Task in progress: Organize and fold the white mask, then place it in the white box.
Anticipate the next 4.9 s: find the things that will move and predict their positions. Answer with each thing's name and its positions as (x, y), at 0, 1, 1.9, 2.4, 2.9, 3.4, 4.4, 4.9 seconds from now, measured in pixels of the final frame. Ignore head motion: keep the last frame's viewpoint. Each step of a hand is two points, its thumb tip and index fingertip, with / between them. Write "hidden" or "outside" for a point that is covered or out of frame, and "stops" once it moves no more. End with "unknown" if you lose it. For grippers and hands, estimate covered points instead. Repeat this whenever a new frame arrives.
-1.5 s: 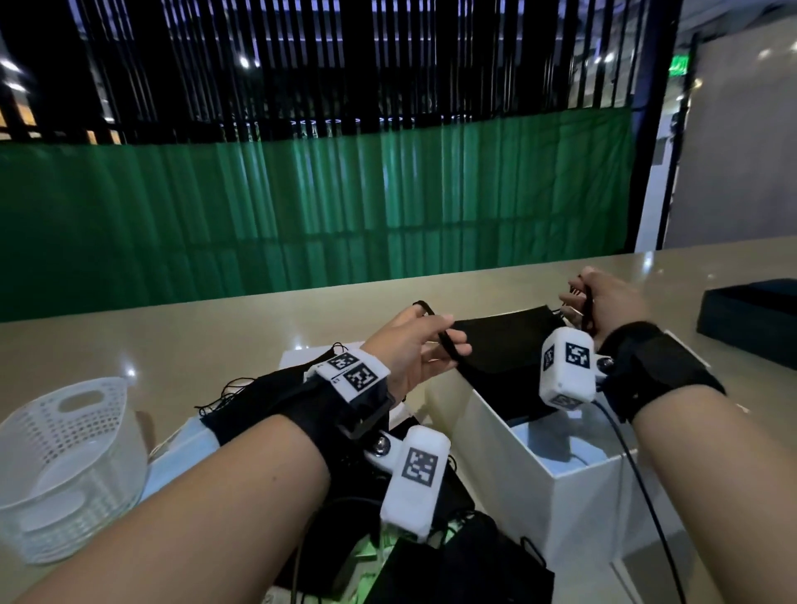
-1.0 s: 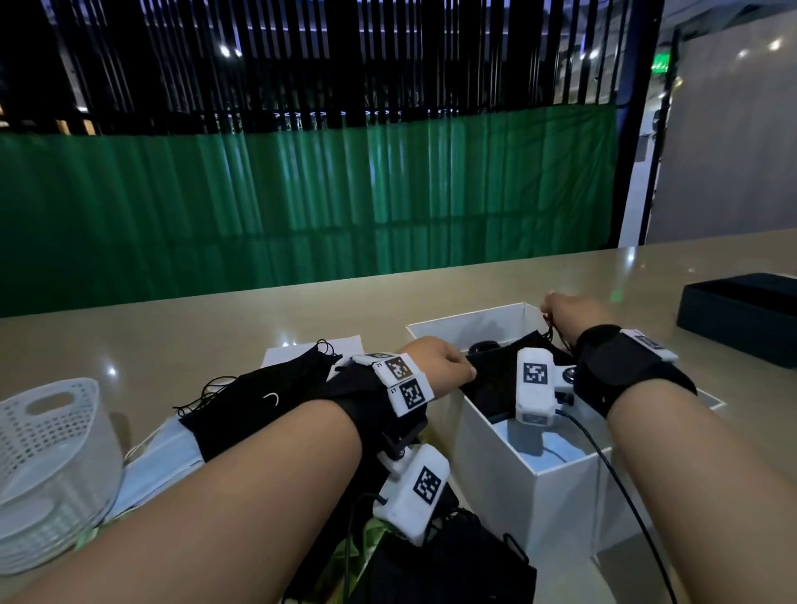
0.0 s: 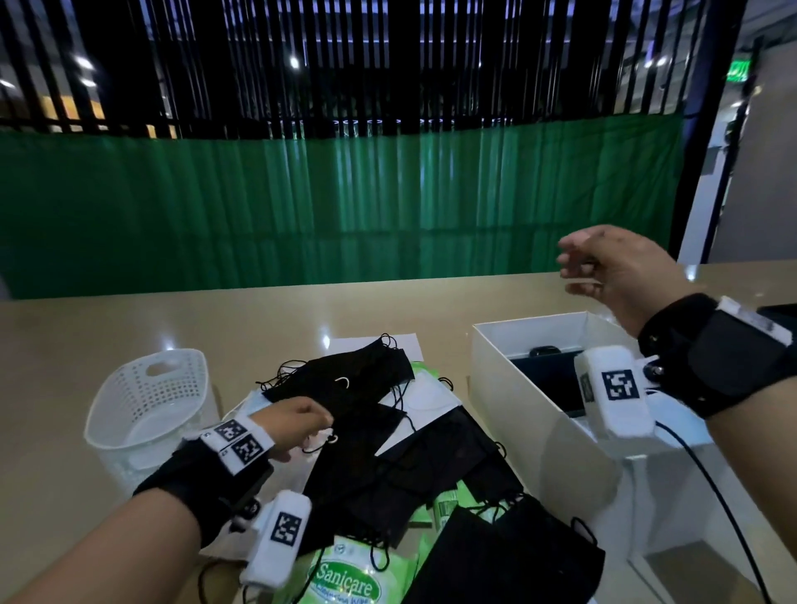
white face masks: (420, 405) (420, 405) (420, 401) (428, 354) (412, 382) (431, 373) (400, 403) (405, 387)
white face mask: (289, 473) (289, 473) (289, 473) (277, 488) (277, 445) (305, 404) (383, 415) (401, 385)
left hand: (330, 417)/(331, 421) (332, 509)/(339, 456) (319, 493)/(349, 468) (260, 467)/(244, 440) (274, 424)/(282, 411) (297, 383)/(313, 370) (345, 382)/(356, 378) (364, 366)/(384, 357)
right hand: (572, 238)/(564, 244) (425, 444)/(441, 431) (429, 397)/(451, 396) (440, 322)/(425, 319) (423, 347)/(414, 346) (434, 325)/(434, 325) (411, 341)/(406, 348) (425, 327)/(415, 327)

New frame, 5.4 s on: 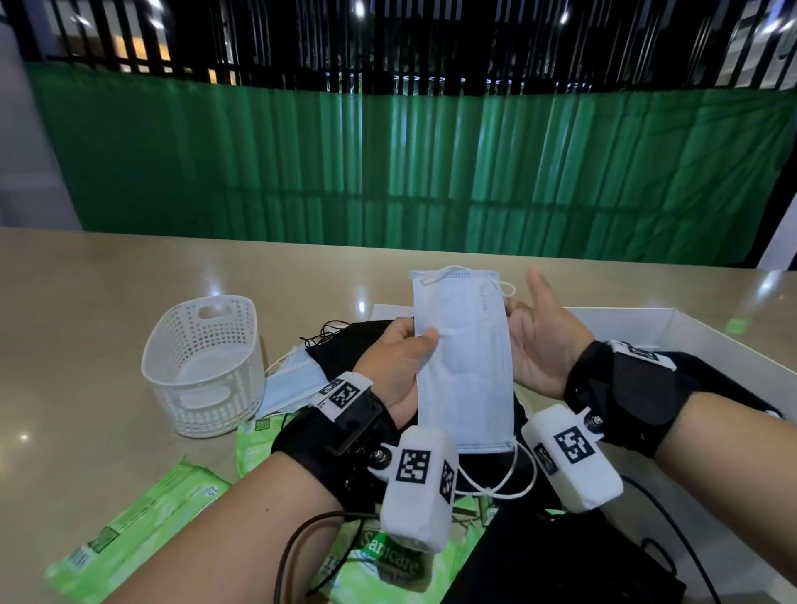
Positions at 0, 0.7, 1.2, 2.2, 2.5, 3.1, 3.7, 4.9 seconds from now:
white face masks: (463, 361) (472, 357) (473, 360) (485, 360) (485, 364) (462, 351) (457, 414) (438, 378)
white face mask: (463, 361) (472, 357) (473, 359) (484, 360) (485, 364) (462, 351) hidden hidden
bluish white face mask: hidden (306, 379) (308, 366) (366, 375) (360, 440) (387, 371) (414, 437) hidden
left hand: (439, 339)/(442, 330) (314, 381)/(307, 375) (309, 398)/(305, 404) (335, 365)/(335, 352) (337, 400)/(329, 405) (383, 361)/(394, 331) (448, 410)/(452, 370) (443, 329)/(426, 309)
right hand: (521, 270)/(457, 296) (475, 327)/(460, 322) (477, 327)/(464, 325) (490, 327)/(487, 321) (490, 333)/(488, 325) (475, 332)/(463, 300) (455, 373)/(439, 365) (442, 370)/(437, 359)

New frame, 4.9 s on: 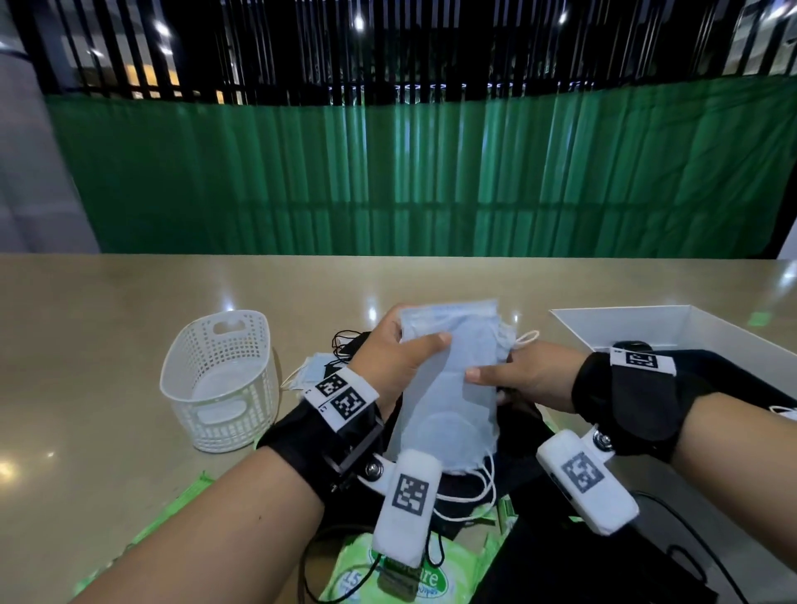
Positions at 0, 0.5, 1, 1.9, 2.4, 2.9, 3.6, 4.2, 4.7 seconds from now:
white face masks: (451, 386) (449, 398) (441, 403) (442, 388) (447, 424) (452, 422) (443, 423) (431, 385) (638, 316)
left hand: (453, 337)/(435, 317) (415, 381)/(428, 360) (451, 401)/(450, 373) (384, 406)/(381, 373) (396, 444)/(401, 375) (402, 414)/(428, 358) (383, 398)/(407, 370) (372, 362)/(379, 366) (528, 319)/(545, 316)
right hand: (455, 378)/(448, 367) (480, 348)/(482, 343) (464, 341)/(458, 343) (478, 380)/(487, 375) (481, 422)/(476, 396) (478, 393)/(456, 350) (482, 393)/(484, 387) (486, 384)/(489, 374) (714, 301)/(692, 290)

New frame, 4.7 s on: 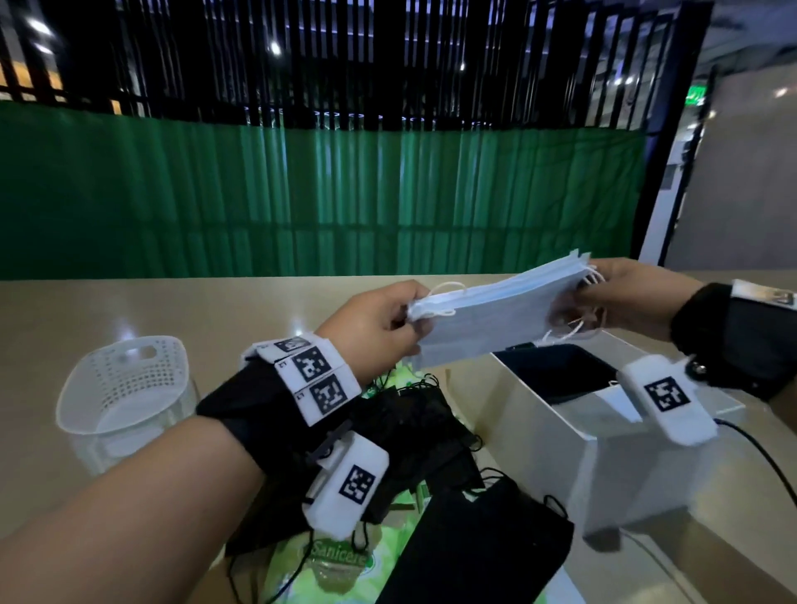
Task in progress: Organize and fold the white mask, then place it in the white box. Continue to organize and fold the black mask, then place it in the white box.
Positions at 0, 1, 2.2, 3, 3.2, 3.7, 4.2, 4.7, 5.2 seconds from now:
white face masks: (498, 314) (612, 327) (609, 412) (608, 404) stops
black face masks: hidden hidden (320, 448) (320, 448) (320, 448) (275, 433) (261, 414) (198, 339) (259, 491)
black face mask: hidden hidden hidden (447, 451) (447, 451) (427, 432) (427, 430) (417, 394) (413, 420)
left hand: (431, 323)/(441, 319) (517, 339)/(551, 329) (548, 403)/(549, 399) (383, 410)/(384, 385) (286, 420)/(273, 409) (261, 429)/(238, 449) (258, 420)/(257, 419) (235, 373)/(227, 373) (262, 449)/(255, 439)
right hand: (561, 302)/(546, 295) (655, 296)/(655, 319) (655, 397)/(654, 382) (499, 329)/(496, 310) (442, 341)/(442, 334) (420, 422)/(440, 407) (432, 425)/(437, 421) (433, 349)/(432, 353) (422, 354)/(417, 359)

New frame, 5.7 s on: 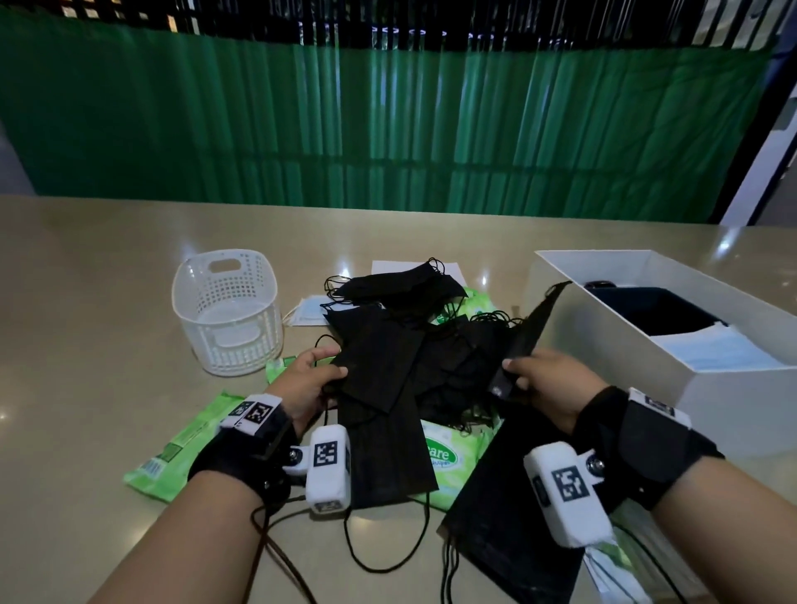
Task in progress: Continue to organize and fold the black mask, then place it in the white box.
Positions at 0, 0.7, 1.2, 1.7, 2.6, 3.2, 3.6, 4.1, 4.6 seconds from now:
black face masks: (380, 374) (351, 394) (358, 378) (365, 387) (333, 398) (337, 388) (345, 389) (359, 412) (355, 413)
black face mask: (526, 339) (415, 294) (393, 367) (398, 374) (414, 358) (392, 389) hidden hidden hidden
left hand: (344, 371)/(344, 350) (344, 382)/(344, 365) (346, 379)/(343, 387) (367, 394)/(356, 400) (325, 339)/(350, 348) (310, 331)/(334, 337) (364, 367)/(372, 362) (370, 383)/(375, 369) (371, 379)/(377, 368)
right hand: (502, 365)/(498, 366) (440, 314)/(426, 310) (410, 367)/(424, 375) (410, 370)/(434, 372) (425, 354)/(411, 346) (395, 380)/(391, 373) (359, 382)/(378, 377) (395, 376)/(415, 372) (400, 381)/(408, 379)

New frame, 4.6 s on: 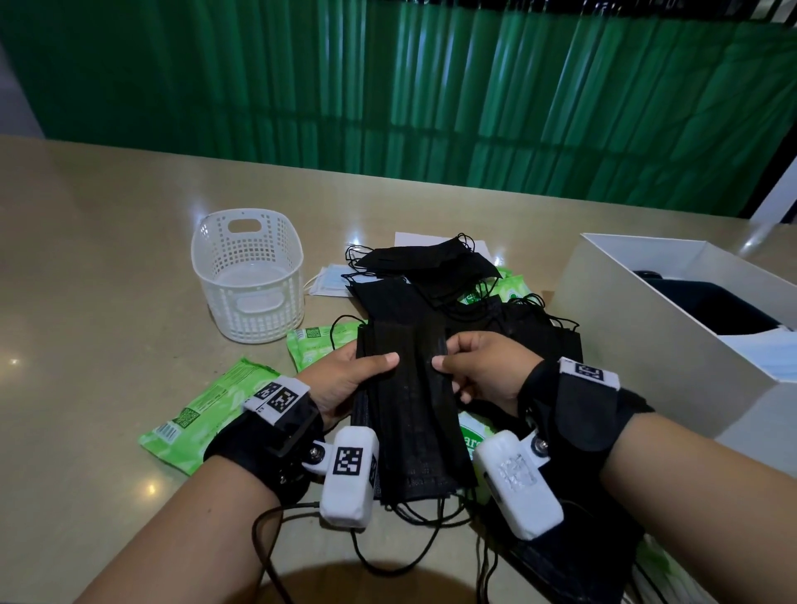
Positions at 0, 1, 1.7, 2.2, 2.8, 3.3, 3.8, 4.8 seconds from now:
black face masks: (413, 408) (393, 369) (395, 381) (385, 378) (398, 377) (360, 329) (429, 332) (435, 310)
black face mask: (538, 336) (541, 369) (570, 320) (433, 335) (404, 375) hidden hidden hidden
left hand: (402, 360)/(407, 349) (367, 329)/(376, 316) (369, 332)/(380, 324) (352, 317)/(382, 326) (400, 348)/(407, 333) (337, 309)/(336, 285) (350, 319)/(354, 314) (312, 293)/(330, 257)
right hand: (431, 364)/(442, 363) (537, 361)/(566, 334) (573, 278)/(568, 279) (447, 298)/(435, 287) (417, 330)/(409, 331) (406, 386)/(403, 362) (509, 299)/(524, 321) (551, 278)/(562, 280)

